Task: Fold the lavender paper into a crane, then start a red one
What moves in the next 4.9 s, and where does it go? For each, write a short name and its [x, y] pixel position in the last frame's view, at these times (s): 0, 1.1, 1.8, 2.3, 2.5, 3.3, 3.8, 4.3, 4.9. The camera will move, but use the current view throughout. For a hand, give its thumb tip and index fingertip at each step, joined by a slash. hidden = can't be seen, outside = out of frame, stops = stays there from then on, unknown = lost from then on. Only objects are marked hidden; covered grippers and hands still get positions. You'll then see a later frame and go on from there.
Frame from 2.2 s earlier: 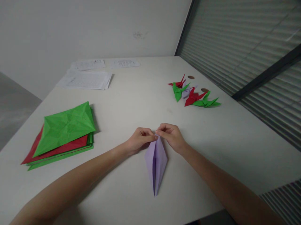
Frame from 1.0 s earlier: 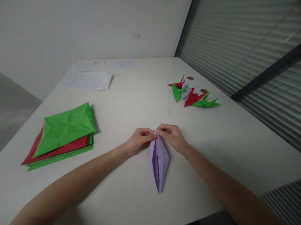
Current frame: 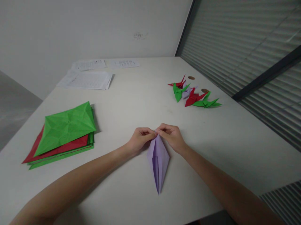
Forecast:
lavender diamond-folded paper: [159, 159] [159, 160] [158, 150] [165, 142] [162, 146] [157, 137] [158, 146] [158, 149] [158, 150]
left hand: [159, 134]/[156, 137] [159, 135]/[156, 139] [157, 131]/[157, 131] [161, 131]/[159, 126] [164, 138]/[163, 133] [159, 130]/[158, 130] [162, 136]/[158, 141] [163, 139]/[160, 144] [164, 139]/[160, 143]
right hand: [156, 130]/[157, 134] [157, 130]/[156, 133] [161, 125]/[160, 127] [173, 119]/[173, 117] [166, 123]/[167, 117] [158, 127]/[158, 129] [160, 124]/[160, 130] [160, 124]/[162, 130] [162, 124]/[158, 127]

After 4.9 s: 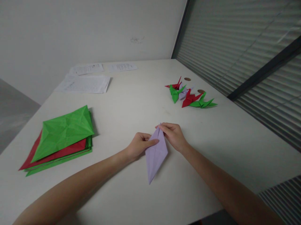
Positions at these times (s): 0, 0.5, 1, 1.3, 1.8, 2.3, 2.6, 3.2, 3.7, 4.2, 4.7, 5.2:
lavender diamond-folded paper: [156, 151] [156, 151] [154, 154] [154, 147] [154, 134] [154, 133] [154, 132] [150, 131] [148, 129] [146, 124] [145, 127] [145, 127]
left hand: [161, 140]/[158, 144] [160, 141]/[158, 143] [157, 134]/[156, 144] [159, 139]/[155, 142] [154, 131]/[154, 135] [154, 130]/[155, 138] [156, 134]/[156, 139] [156, 146]/[152, 127] [154, 148]/[150, 126] [154, 152]/[152, 129] [145, 154]/[144, 132] [133, 145]/[137, 137]
right hand: [159, 125]/[155, 129] [158, 126]/[155, 129] [154, 130]/[153, 136] [156, 126]/[155, 132] [155, 127]/[158, 133] [155, 128]/[160, 136] [154, 131]/[152, 132] [157, 132]/[152, 122] [154, 139]/[155, 121] [152, 143]/[148, 127] [153, 145]/[149, 128] [155, 143]/[148, 130]

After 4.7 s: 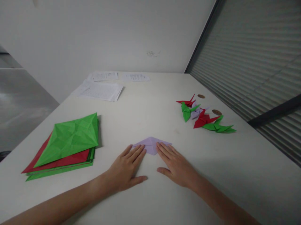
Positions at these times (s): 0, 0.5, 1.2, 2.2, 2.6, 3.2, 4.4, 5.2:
lavender diamond-folded paper: [151, 146] [151, 146] [152, 146] [152, 146] [152, 146] [152, 146] [155, 141] [156, 142]
left hand: [147, 179]/[149, 152] [135, 166]/[141, 157] [134, 152]/[137, 150] [128, 157]/[137, 152] [128, 156]/[137, 152] [137, 158]/[144, 153] [153, 146]/[150, 149] [153, 147]/[155, 146]
right hand: [157, 169]/[154, 148] [159, 167]/[153, 150] [159, 167]/[153, 150] [159, 167]/[154, 150] [159, 167]/[154, 150] [159, 168]/[153, 150] [158, 145]/[158, 148] [158, 144]/[158, 146]

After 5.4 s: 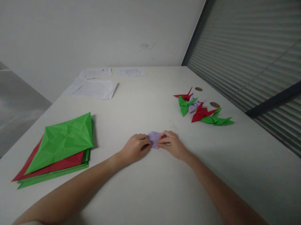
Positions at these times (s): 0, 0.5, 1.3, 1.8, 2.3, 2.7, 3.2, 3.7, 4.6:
left hand: [151, 145]/[151, 147] [154, 144]/[150, 147] [152, 142]/[148, 146] [152, 143]/[148, 145] [152, 143]/[148, 145] [152, 142]/[147, 145] [152, 143]/[146, 144] [151, 143]/[146, 144] [155, 156]/[158, 152]

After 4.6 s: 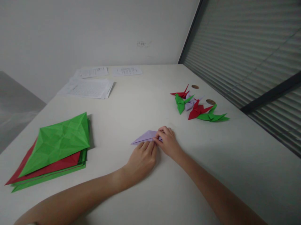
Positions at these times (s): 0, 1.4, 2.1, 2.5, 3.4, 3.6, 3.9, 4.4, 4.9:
left hand: [153, 154]/[156, 149] [155, 157]/[159, 144] [152, 141]/[151, 141] [150, 140]/[152, 139] [148, 139]/[152, 135] [154, 147]/[151, 144] [150, 142]/[149, 143] stops
right hand: [154, 137]/[156, 139] [159, 137]/[158, 122] [158, 142]/[152, 142] [158, 146]/[152, 145] [157, 135]/[151, 131] [157, 136]/[151, 132] [156, 142]/[149, 139] [153, 143]/[149, 141] [153, 141]/[151, 142]

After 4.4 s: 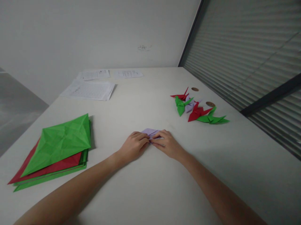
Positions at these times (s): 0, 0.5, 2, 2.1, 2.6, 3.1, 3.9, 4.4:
left hand: [149, 143]/[150, 143] [149, 144]/[150, 145] [150, 145]/[148, 145] [150, 145]/[148, 146] [149, 144]/[149, 146] [151, 146]/[149, 147] [151, 149]/[147, 153] [150, 147]/[147, 151]
right hand: [153, 144]/[149, 142] [153, 143]/[151, 143] [154, 140]/[155, 141] [154, 139]/[155, 141] [155, 139]/[156, 141] [154, 138]/[155, 140] [156, 136]/[158, 138] [155, 135]/[158, 138]

